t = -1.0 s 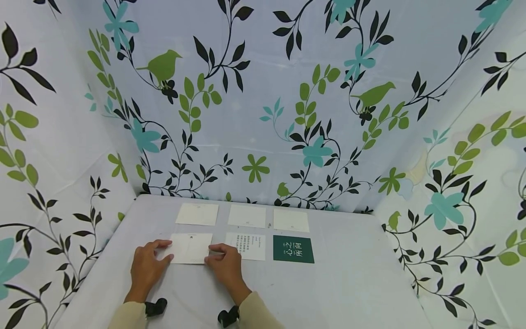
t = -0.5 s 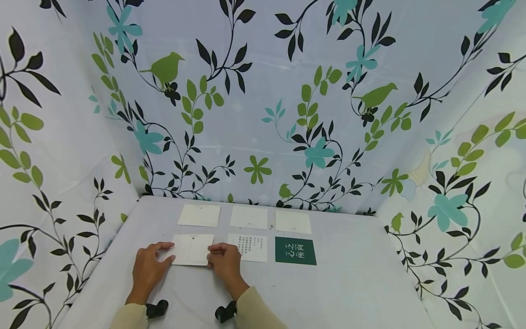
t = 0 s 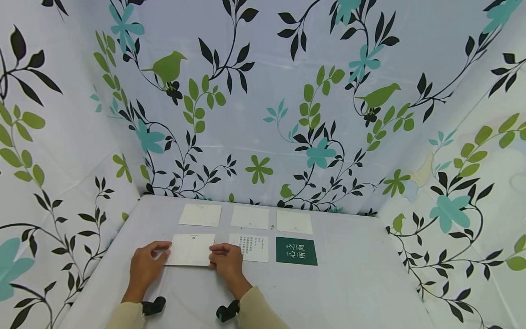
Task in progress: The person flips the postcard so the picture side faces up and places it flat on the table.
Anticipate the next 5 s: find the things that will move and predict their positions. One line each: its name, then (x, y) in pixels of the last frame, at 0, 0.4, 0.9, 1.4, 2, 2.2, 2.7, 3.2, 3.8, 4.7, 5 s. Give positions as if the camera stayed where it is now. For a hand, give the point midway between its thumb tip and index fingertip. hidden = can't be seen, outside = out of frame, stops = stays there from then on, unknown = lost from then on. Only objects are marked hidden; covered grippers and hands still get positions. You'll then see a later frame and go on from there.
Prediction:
cream postcard with red characters: (191, 249) (190, 249) (189, 249) (187, 250) (186, 248) (186, 247) (189, 245) (190, 246) (192, 245) (193, 241) (193, 239)
left hand: (166, 248) (164, 247) (162, 244) (162, 245) (162, 244) (162, 244) (165, 242) (165, 242) (166, 239) stops

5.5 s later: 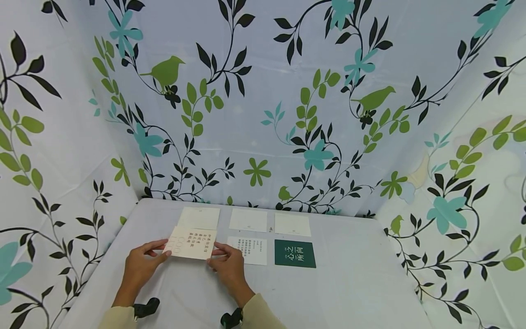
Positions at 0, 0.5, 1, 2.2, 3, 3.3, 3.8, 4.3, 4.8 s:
left hand: (165, 245) (164, 248) (163, 252) (163, 253) (161, 253) (163, 250) (167, 241) (172, 234) (175, 227)
right hand: (207, 252) (207, 253) (207, 255) (206, 259) (209, 256) (210, 254) (210, 249) (213, 242) (213, 233)

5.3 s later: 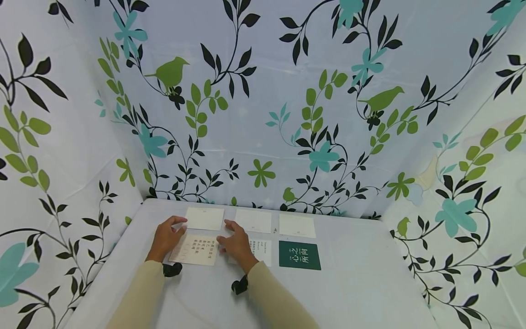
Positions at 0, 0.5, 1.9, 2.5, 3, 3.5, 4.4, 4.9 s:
right hand: (217, 228) (215, 225) (218, 225) (222, 223) (222, 221) (225, 219) stops

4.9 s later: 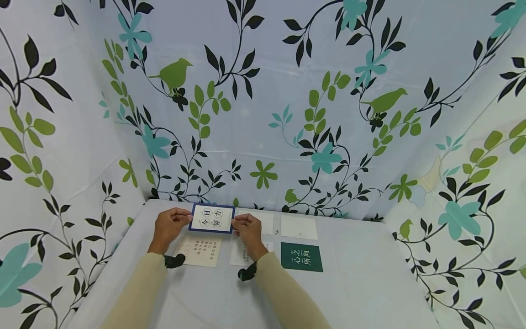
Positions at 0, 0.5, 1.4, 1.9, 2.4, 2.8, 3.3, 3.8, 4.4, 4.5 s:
left hand: (187, 215) (187, 212) (186, 218) (186, 223) (185, 225) (184, 225) (184, 226) (189, 223) (207, 221) (211, 220)
right hand: (229, 219) (228, 217) (225, 222) (226, 226) (225, 228) (223, 229) (223, 230) (228, 225) (239, 223) (241, 223)

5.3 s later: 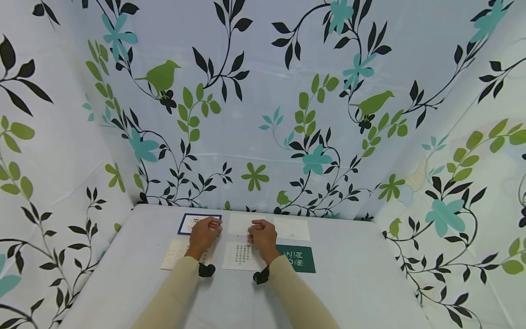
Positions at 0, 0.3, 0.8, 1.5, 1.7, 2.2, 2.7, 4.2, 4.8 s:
right hand: (247, 225) (254, 225) (257, 227) stops

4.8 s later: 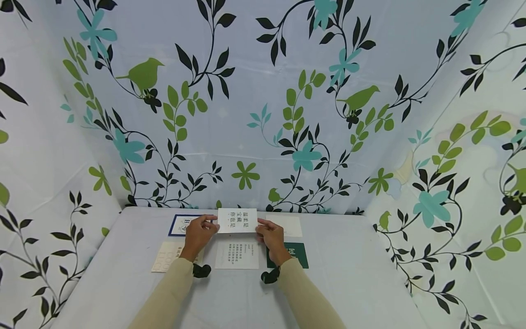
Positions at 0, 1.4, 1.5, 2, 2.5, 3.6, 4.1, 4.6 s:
left hand: (213, 221) (213, 230) (213, 231) (213, 232) (212, 231) (232, 228) (236, 228) (240, 227)
right hand: (253, 223) (253, 229) (253, 230) (253, 232) (256, 230) (268, 228) (273, 228) (277, 228)

